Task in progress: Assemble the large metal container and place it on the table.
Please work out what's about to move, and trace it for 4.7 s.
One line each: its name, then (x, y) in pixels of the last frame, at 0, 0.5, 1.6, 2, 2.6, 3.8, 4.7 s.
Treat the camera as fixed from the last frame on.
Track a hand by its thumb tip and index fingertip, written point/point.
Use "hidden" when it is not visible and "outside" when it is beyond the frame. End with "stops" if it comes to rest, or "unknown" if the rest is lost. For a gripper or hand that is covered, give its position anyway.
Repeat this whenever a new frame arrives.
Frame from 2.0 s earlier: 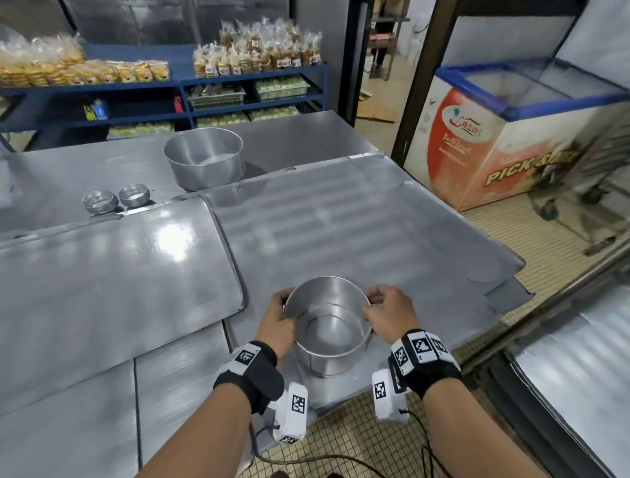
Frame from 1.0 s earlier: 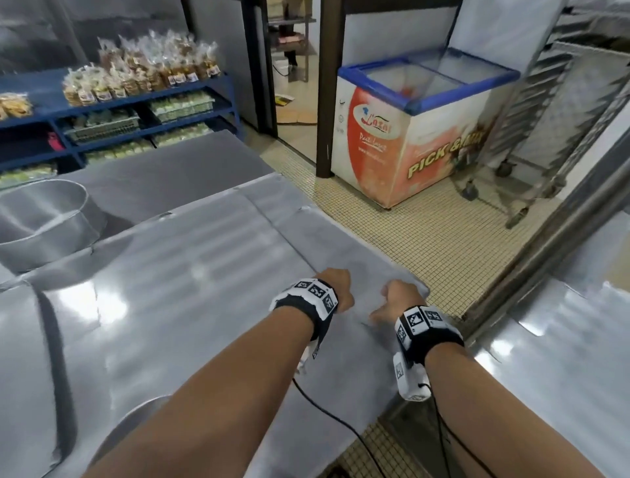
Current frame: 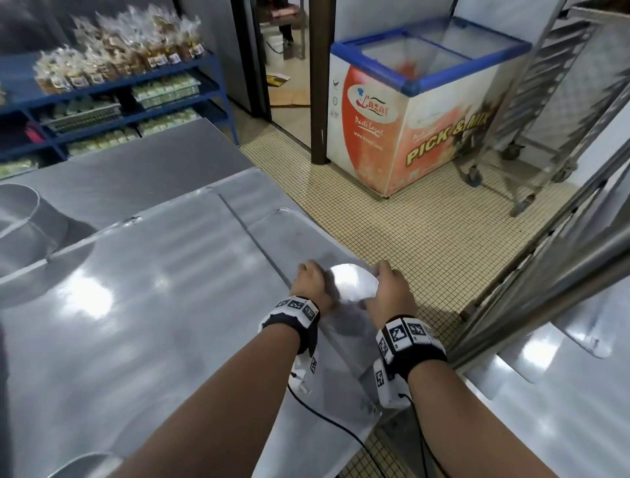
small round metal cake pan: (87, 467) (87, 467) (87, 467) outside (147, 422) (89, 190) (99, 194)
round metal base disc: (351, 288) (236, 302) outside outside outside (67, 190) (94, 200)
left hand: (336, 295)/(317, 271) (226, 295)/(203, 262) outside outside outside (66, 215)/(65, 213) (71, 196)/(64, 203)
right hand: (359, 305)/(372, 278) (259, 298)/(269, 273) outside outside/(80, 460) (110, 436)/(116, 416) (106, 193)/(95, 178) (109, 181)/(117, 182)

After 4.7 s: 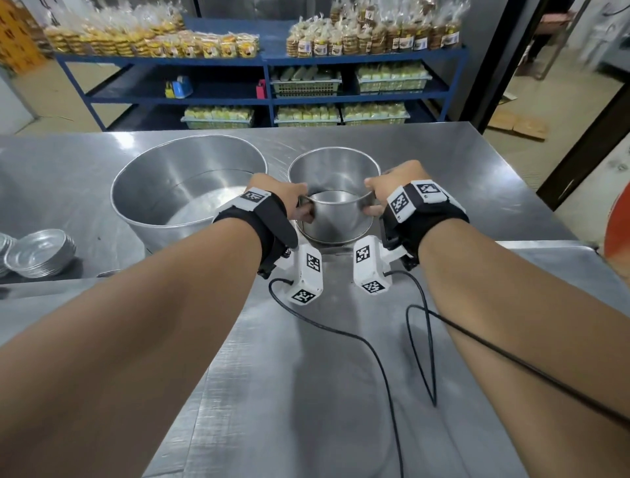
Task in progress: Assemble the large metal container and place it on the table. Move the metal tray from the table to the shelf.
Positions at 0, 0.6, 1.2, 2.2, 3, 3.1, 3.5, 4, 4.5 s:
round metal base disc: (335, 208) (325, 197) hidden hidden hidden hidden hidden hidden hidden
left hand: (307, 187)/(296, 195) (256, 269)/(253, 268) outside unknown
right hand: (363, 184)/(370, 189) (342, 255)/(357, 255) outside unknown

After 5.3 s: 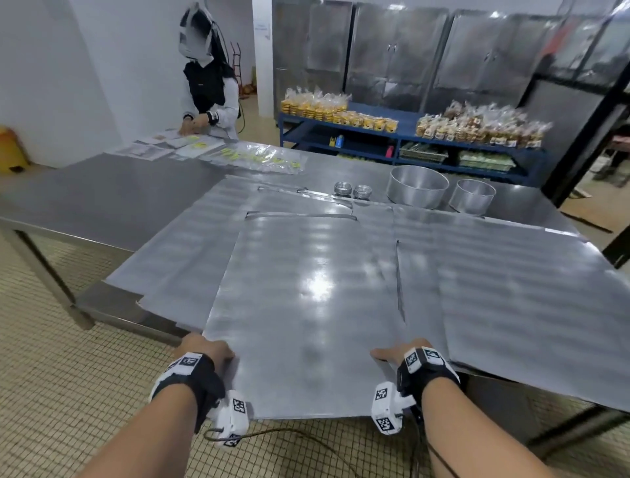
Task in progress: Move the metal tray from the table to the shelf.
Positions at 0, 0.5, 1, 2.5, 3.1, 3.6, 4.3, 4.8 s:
large flat metal tray: (307, 301) (323, 300) (374, 313) (523, 295) (542, 300) (536, 302) (559, 321) (554, 366)
left hand: (230, 353)/(215, 354) (243, 326)/(235, 321) (295, 325)/(286, 317) (450, 317)/(436, 316) (467, 323)/(449, 319) (469, 323)/(437, 319) (472, 331)/(458, 336) (454, 375)/(430, 377)
right hand: (377, 354)/(396, 364) (374, 360)/(410, 374) (430, 396)/(468, 426) (611, 369)/outside (623, 355)/outside (620, 355)/outside outside outside

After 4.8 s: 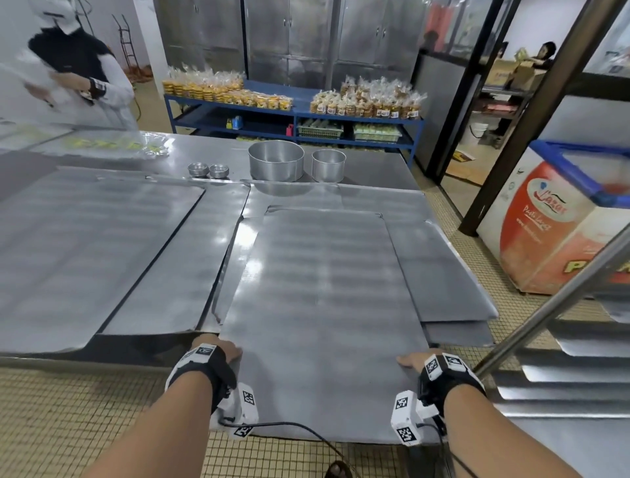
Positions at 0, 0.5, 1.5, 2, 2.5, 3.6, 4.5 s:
large flat metal tray: (323, 310) (319, 323) (303, 322) (266, 348) (236, 402) (145, 457) outside
left hand: (235, 338)/(218, 344) (233, 364)/(221, 367) (234, 319)/(212, 340) (196, 333)/(174, 343) (158, 361)/(138, 372) (142, 342)/(141, 330) (298, 392)/(294, 363)
right hand: (403, 347)/(421, 351) (389, 361)/(403, 369) (368, 330)/(386, 352) (337, 387)/(362, 408) outside outside outside

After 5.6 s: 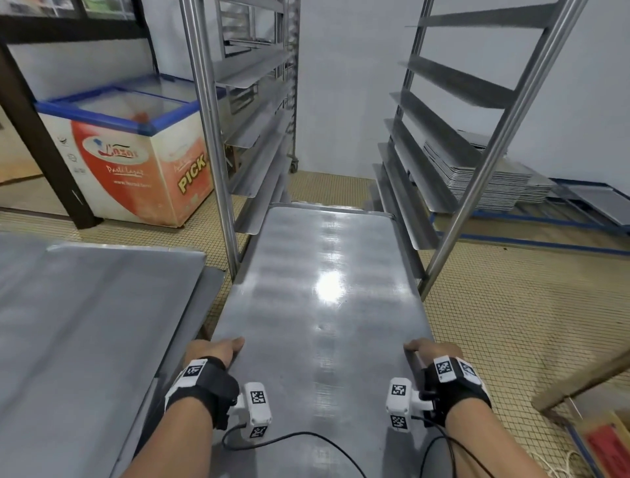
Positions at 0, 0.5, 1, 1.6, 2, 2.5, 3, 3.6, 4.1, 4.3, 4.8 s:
large flat metal tray: (328, 325) (330, 287) (332, 265) (329, 264) (329, 263) (331, 261) (334, 234) (335, 209) (334, 206) (334, 206) (279, 243)
left hand: (245, 341)/(218, 355) (263, 294)/(233, 310) (270, 267)/(246, 278) (294, 297)/(271, 272) (318, 384)/(304, 311) (292, 365)/(305, 310) (299, 322)/(311, 276) (304, 279)/(314, 242) (306, 271)/(316, 238) (304, 271)/(309, 242) (239, 328)/(236, 319)
right hand: (408, 351)/(415, 359) (400, 308)/(411, 313) (394, 272)/(412, 283) (379, 294)/(410, 294) (341, 346)/(373, 316) (380, 367)/(365, 321) (372, 324)/(365, 283) (366, 280)/(361, 247) (367, 271)/(360, 242) (367, 271)/(360, 243) (305, 306)/(308, 289)

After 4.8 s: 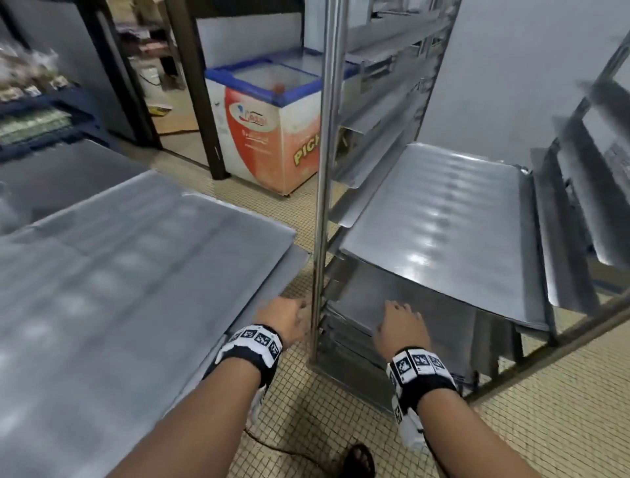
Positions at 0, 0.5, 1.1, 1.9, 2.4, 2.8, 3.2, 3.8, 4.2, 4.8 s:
large flat metal tray: (148, 310) (148, 310) (135, 286) (111, 296) (90, 322) (84, 369) (89, 413) (156, 405) (147, 408) outside
left hand: (304, 320)/(304, 308) (100, 429)/(75, 400) (111, 383)/(68, 376) outside outside outside outside outside outside outside
right hand: (378, 322)/(387, 303) (199, 348)/(213, 338) (186, 307)/(210, 287) (164, 327)/(165, 333) (136, 377)/(161, 371) (147, 443)/(156, 422) outside/(189, 456) (258, 437)/(265, 429) (262, 448)/(274, 443) outside

